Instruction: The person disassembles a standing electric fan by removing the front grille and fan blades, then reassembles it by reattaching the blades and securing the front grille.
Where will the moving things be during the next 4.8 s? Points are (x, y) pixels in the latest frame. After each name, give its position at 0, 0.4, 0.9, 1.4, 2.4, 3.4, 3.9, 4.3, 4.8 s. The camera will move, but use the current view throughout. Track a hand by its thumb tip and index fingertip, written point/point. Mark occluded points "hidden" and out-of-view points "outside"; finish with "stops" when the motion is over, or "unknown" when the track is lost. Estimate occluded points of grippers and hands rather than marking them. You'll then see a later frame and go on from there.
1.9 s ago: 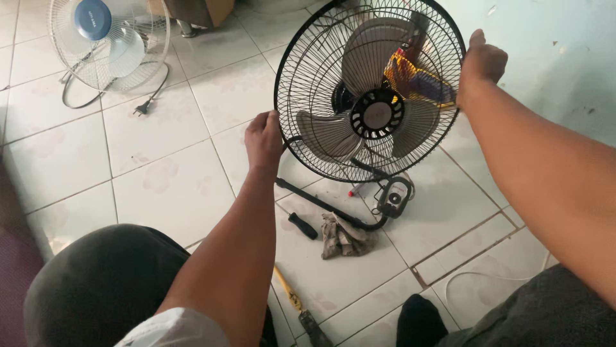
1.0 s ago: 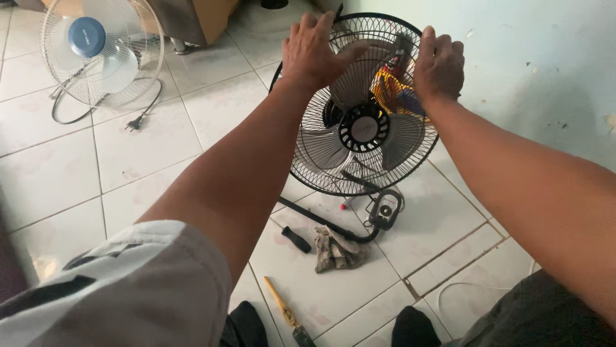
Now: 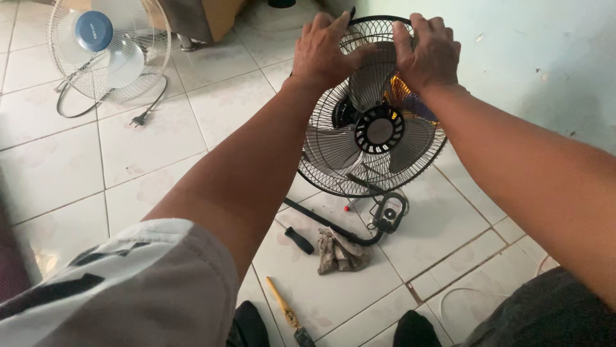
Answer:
black wire front grille: (373, 114) (377, 111) (377, 115) (377, 114) (372, 115) (375, 118) (377, 118) (363, 122) (369, 114)
left hand: (372, 53)/(343, 15) (374, 48)/(345, 4) (372, 52)/(348, 7) (373, 52)/(355, 11) (299, 96)/(278, 79) (401, 44)/(397, 14) (400, 45)/(399, 10) (366, 33)/outside (281, 145)/(291, 148)
right hand: (400, 31)/(416, 18) (464, 106)/(463, 125) (458, 111)/(447, 124) (455, 114)/(453, 126) (425, 52)/(439, 43) (472, 106)/(451, 116) (474, 118)/(448, 114) (447, 135)/(432, 133) (445, 143)/(431, 139)

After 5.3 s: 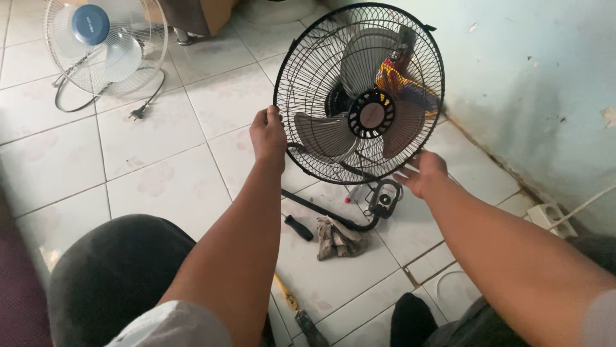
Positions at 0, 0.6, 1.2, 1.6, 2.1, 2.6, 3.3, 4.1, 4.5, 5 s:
left hand: (272, 108)/(280, 113) (271, 118)/(274, 120) (280, 65)/(286, 77) (274, 73)/(278, 84) (276, 72)/(278, 94) (275, 74)/(279, 106) (259, 102)/(271, 111) (322, 222)/(323, 212) (319, 220)/(317, 214) (291, 71)/(279, 68)
right hand: (421, 151)/(411, 147) (442, 44)/(437, 47) (401, 1)/(407, 9) outside/(396, 9) (387, 3)/(387, 16) (438, 41)/(436, 61) (449, 68)/(444, 86) (445, 120)/(419, 136) (454, 96)/(433, 109) (442, 72)/(443, 70)

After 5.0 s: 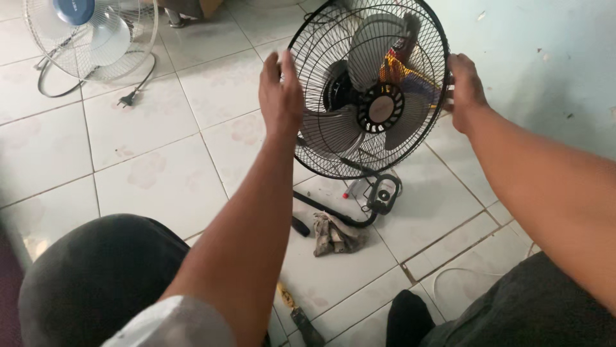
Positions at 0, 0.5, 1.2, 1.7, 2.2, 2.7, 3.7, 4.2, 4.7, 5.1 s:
black floor fan with stand: (356, 104) (353, 98) (352, 101) (351, 99) (355, 103) (353, 103) (350, 99) (351, 95) (352, 94) (346, 97)
black wire front grille: (373, 93) (373, 86) (370, 89) (369, 88) (374, 92) (375, 92) (367, 87) (388, 77) (398, 239) (386, 247)
left hand: (286, 55)/(273, 52) (335, 39)/(299, 0) (335, 43)/(293, 7) (327, 28)/(295, 5) outside outside (265, 60)/(284, 80) (277, 64)/(294, 84) (280, 105)/(285, 98) (276, 109)/(279, 105)
right hand: (452, 60)/(452, 57) (438, 60)/(451, 58) (460, 55)/(451, 49) (455, 54)/(453, 49) (457, 50)/(451, 49) (460, 40)/(445, 51) (458, 34)/(447, 57) (487, 16)/(487, 48) (406, 129)/(430, 144) (388, 146)/(399, 156)

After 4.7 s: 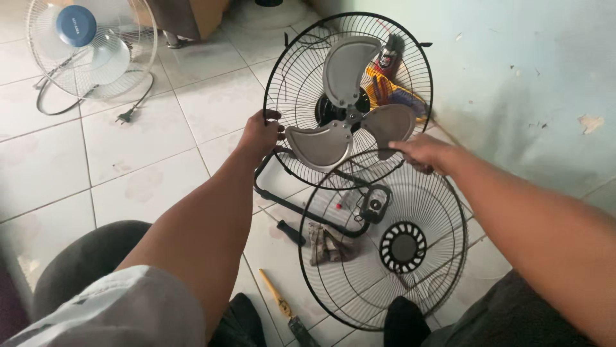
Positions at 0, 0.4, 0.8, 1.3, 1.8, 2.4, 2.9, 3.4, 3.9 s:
black floor fan with stand: (342, 114) (336, 116) (337, 118) (331, 117) (331, 119) (340, 122) (340, 126) (337, 139) (331, 153)
black wire front grille: (387, 241) (377, 250) (441, 234) (432, 225) (458, 244) stops
black-handled screwdriver: (288, 230) (288, 230) (288, 230) (288, 230) (288, 230) (285, 238) (283, 244) (279, 162) (264, 174)
left hand: (276, 124)/(281, 117) (273, 127)/(275, 124) (271, 126)/(272, 123) (270, 125)/(269, 126) (264, 125)/(265, 127) (286, 216)/(277, 207) (289, 240)/(274, 233) (307, 161)/(277, 153) (277, 178)/(272, 173)
right hand: (391, 144)/(412, 156) (375, 159)/(386, 169) (405, 148)/(421, 157) (402, 157)/(404, 159) (427, 93)/(414, 101) (410, 136)/(405, 139) (380, 173)/(387, 167) (358, 190)/(355, 190) (322, 213)/(318, 228)

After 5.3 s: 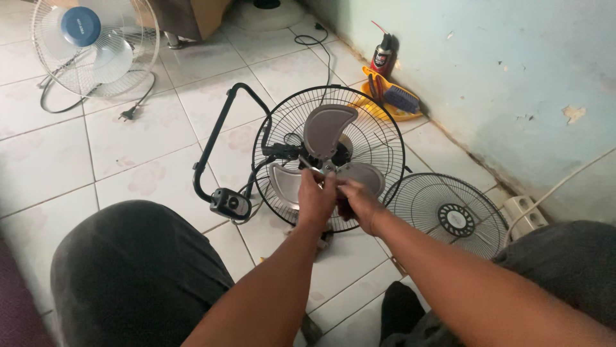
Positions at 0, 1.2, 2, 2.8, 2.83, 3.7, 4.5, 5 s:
silver three-blade fan rotor: (327, 166) (337, 165) (343, 128) (341, 145) (343, 146) (343, 173) stops
black-handled screwdriver: (325, 177) (370, 188) (370, 134) (366, 158) (367, 159) (365, 134) (383, 117) (356, 128)
left hand: (332, 176)/(320, 180) (333, 179)/(330, 159) (337, 139)/(331, 135) (338, 149)/(336, 149) (339, 150)/(338, 152) (345, 179)/(339, 176) (294, 151)/(288, 142) (296, 128)/(290, 119)
right hand: (340, 187)/(332, 186) (366, 189)/(371, 186) (368, 141)/(372, 138) (364, 168)/(369, 168) (363, 169)/(369, 169) (366, 121)/(368, 115) (390, 97)/(395, 94) (358, 114)/(363, 106)

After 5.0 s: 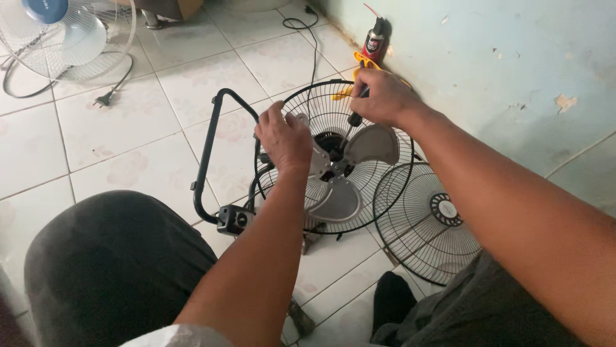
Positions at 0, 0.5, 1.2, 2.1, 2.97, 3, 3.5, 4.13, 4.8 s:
black-handled screwdriver: (355, 120) (371, 123) (341, 111) (348, 119) (345, 120) (346, 119) (346, 120) (339, 120) (344, 122)
left hand: (289, 117)/(282, 106) (334, 168)/(336, 165) (341, 179)/(334, 182) (340, 169)/(335, 170) (340, 169)/(335, 171) (341, 169)/(335, 171) (340, 170)/(336, 172) (337, 172)/(331, 170) (337, 172)/(331, 174)
right hand: (355, 104)/(361, 95) (373, 107)/(377, 102) (342, 97)/(344, 89) (343, 101)/(348, 96) (335, 102)/(353, 106) (334, 101)/(353, 107) (332, 100)/(344, 101) (324, 101)/(336, 88) (334, 107)/(349, 100)

